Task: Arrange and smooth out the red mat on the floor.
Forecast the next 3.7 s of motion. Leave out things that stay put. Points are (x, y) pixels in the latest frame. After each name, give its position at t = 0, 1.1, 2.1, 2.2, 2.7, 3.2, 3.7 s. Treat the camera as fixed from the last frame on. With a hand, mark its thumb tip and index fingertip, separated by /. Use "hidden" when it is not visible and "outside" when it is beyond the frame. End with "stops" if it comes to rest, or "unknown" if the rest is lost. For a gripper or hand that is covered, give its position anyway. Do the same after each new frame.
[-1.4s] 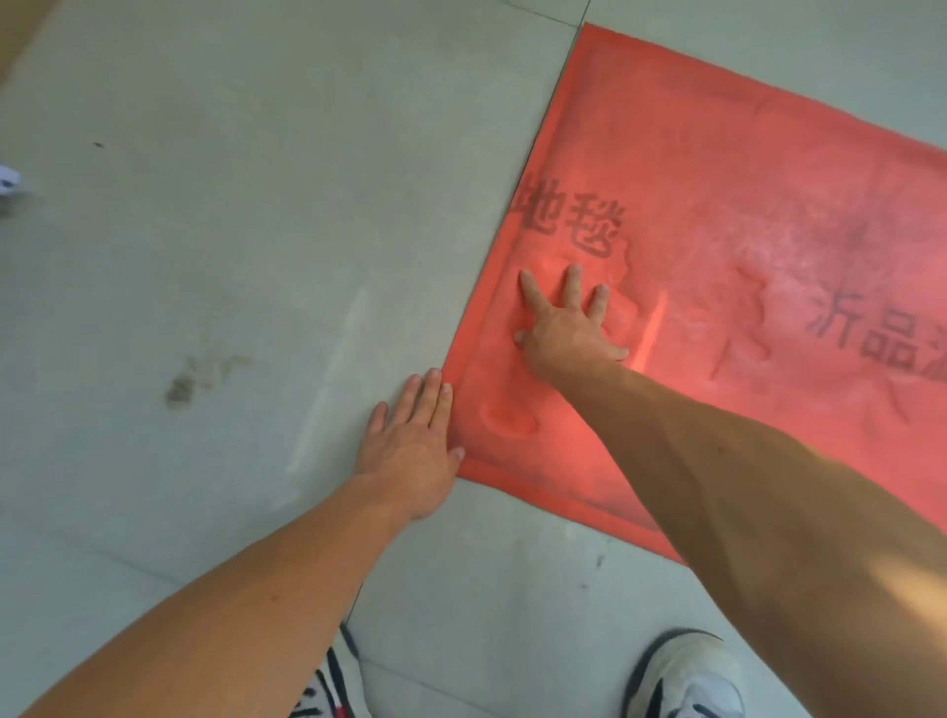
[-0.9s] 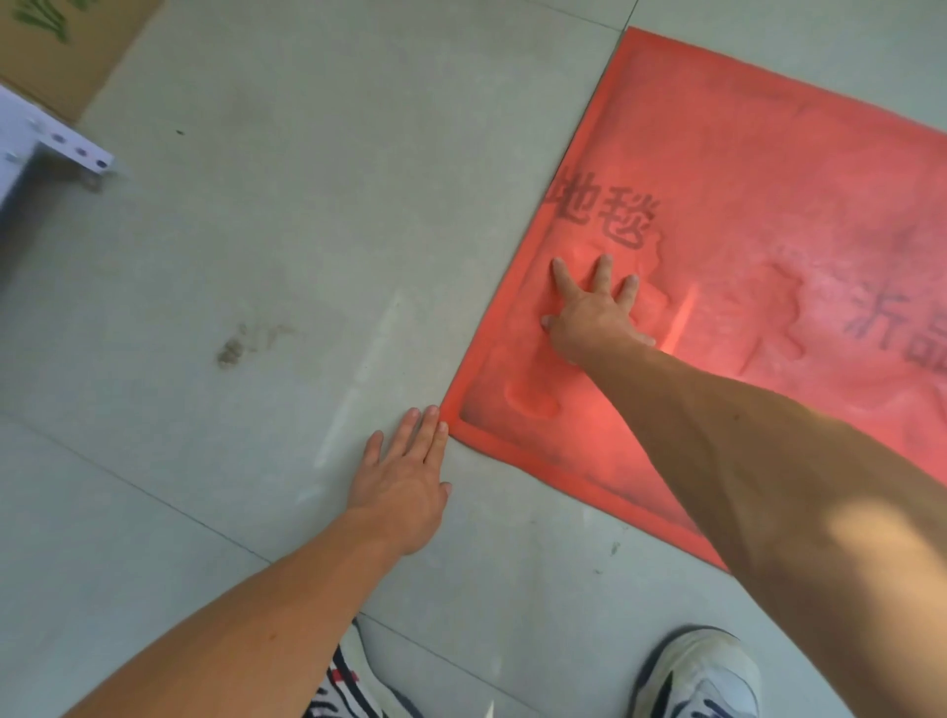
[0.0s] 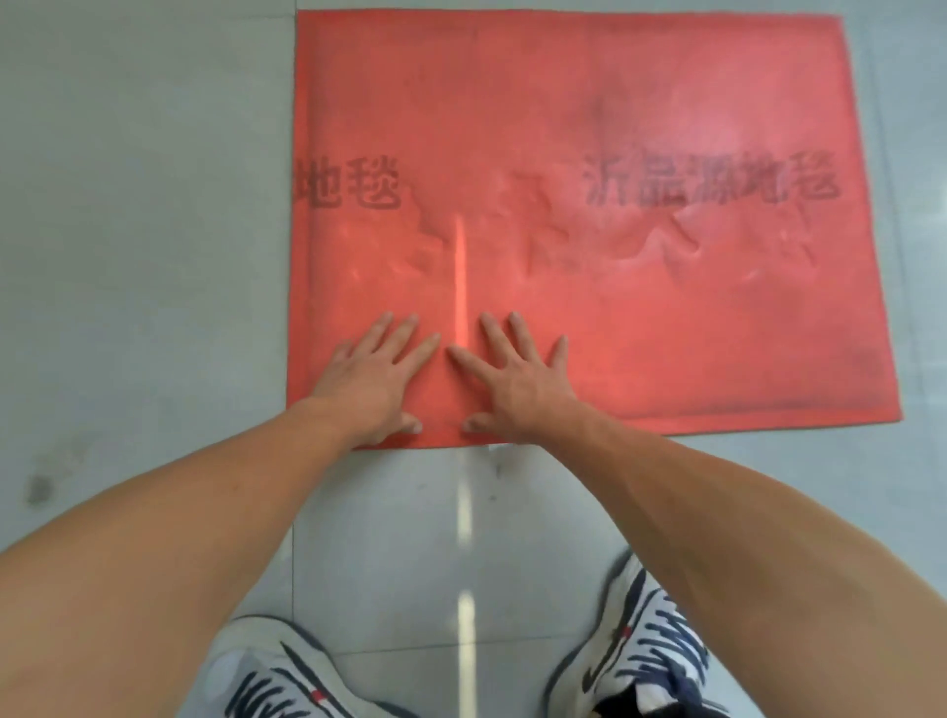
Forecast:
red mat: (584, 222) (595, 237) (643, 229) (644, 228) (638, 226) (619, 223) (601, 225)
left hand: (425, 426)/(436, 326) (440, 438)/(449, 332) (617, 423)/(658, 340) (620, 423)/(659, 340) (620, 422)/(658, 339) (608, 421)/(649, 342) (608, 408)/(649, 338)
right hand: (460, 421)/(452, 339) (632, 417)/(663, 336) (784, 412)/(890, 371) (791, 412)/(887, 372) (865, 369)/(860, 360) (775, 350)/(838, 316) (668, 378)/(733, 296)

